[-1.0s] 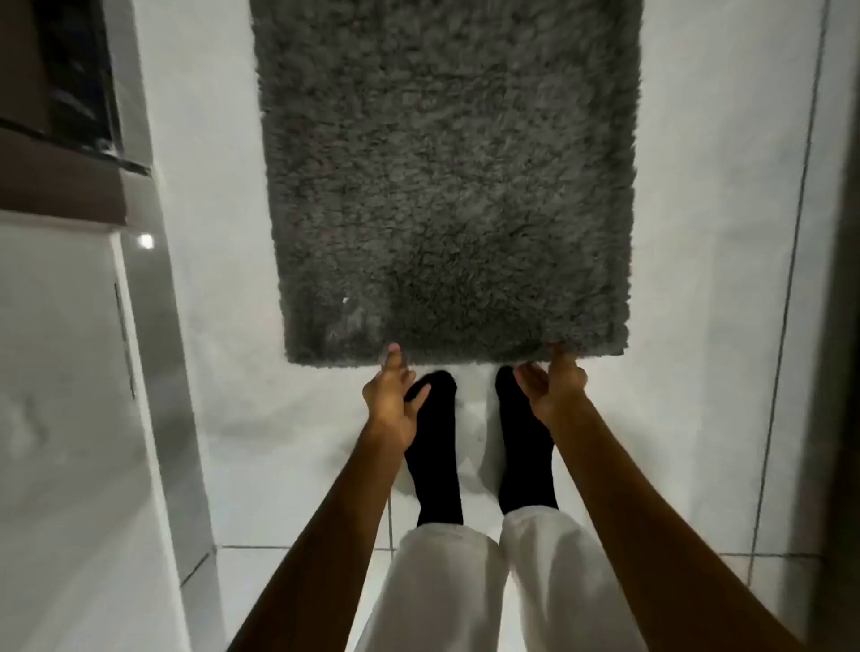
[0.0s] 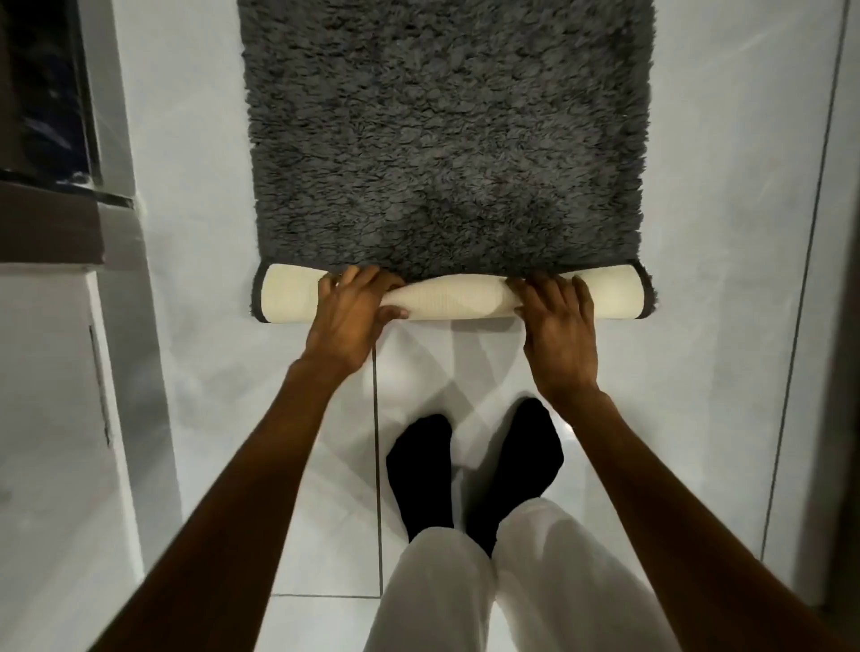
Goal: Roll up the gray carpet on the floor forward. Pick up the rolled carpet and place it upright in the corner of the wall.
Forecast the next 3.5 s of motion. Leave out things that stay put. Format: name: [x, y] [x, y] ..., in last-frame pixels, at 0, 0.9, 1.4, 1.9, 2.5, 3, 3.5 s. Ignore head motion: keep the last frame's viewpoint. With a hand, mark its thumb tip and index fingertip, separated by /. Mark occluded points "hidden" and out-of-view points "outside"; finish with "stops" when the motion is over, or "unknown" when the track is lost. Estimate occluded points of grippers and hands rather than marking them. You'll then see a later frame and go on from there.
gray shaggy carpet with cream backing: [450, 202] [442, 63] outside outside outside outside outside
left hand: [403, 308]/[397, 289] [442, 138]/[410, 92] outside outside outside outside outside
right hand: [536, 316]/[522, 281] [467, 194]/[509, 135] [473, 60]/[487, 28] outside outside outside outside

